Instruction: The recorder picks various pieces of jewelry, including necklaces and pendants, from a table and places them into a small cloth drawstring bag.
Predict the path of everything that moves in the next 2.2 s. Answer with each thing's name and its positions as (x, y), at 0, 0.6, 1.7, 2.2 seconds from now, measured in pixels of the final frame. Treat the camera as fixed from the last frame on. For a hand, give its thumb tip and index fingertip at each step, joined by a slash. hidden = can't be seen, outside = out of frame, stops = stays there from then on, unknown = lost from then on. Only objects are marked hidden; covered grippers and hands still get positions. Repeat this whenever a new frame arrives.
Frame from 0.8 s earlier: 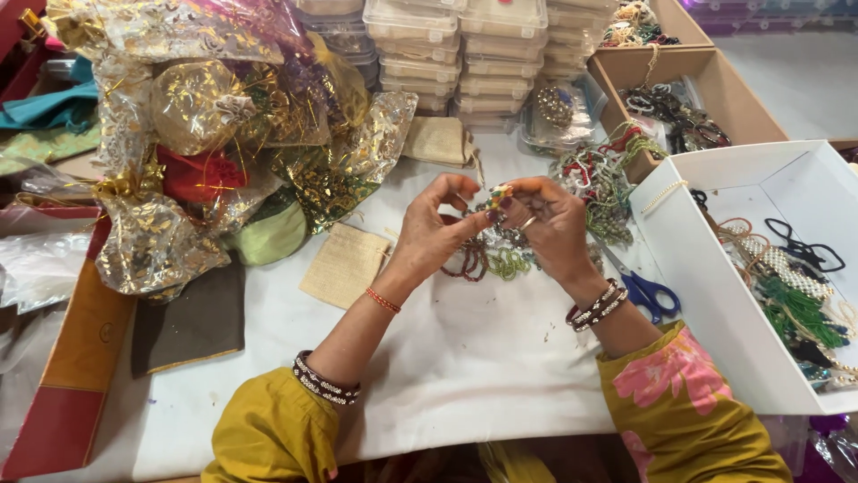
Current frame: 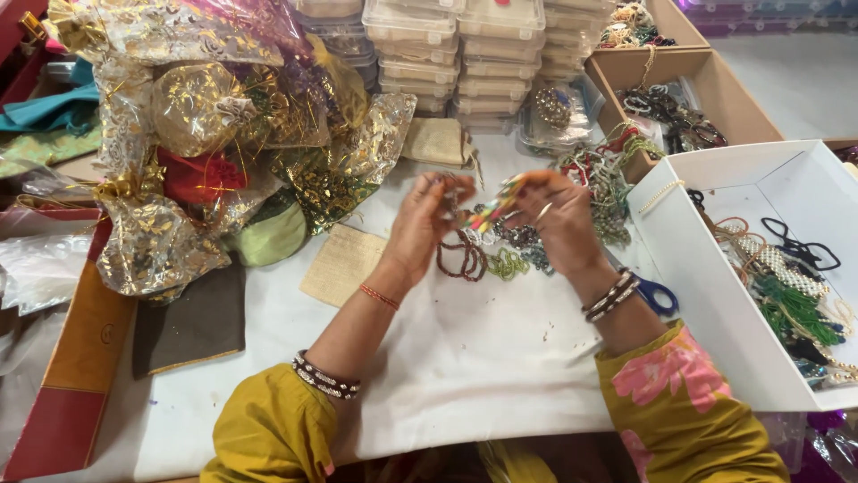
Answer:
multicolored beaded jewelry piece: (492, 208) (472, 227) (479, 220) (460, 258)
left hand: (441, 180)/(456, 185) (476, 202)/(485, 207) (492, 226)/(475, 208) (360, 150)/(355, 122)
right hand: (530, 183)/(523, 176) (487, 212)/(489, 197) (504, 200)/(467, 216) (458, 250)/(445, 230)

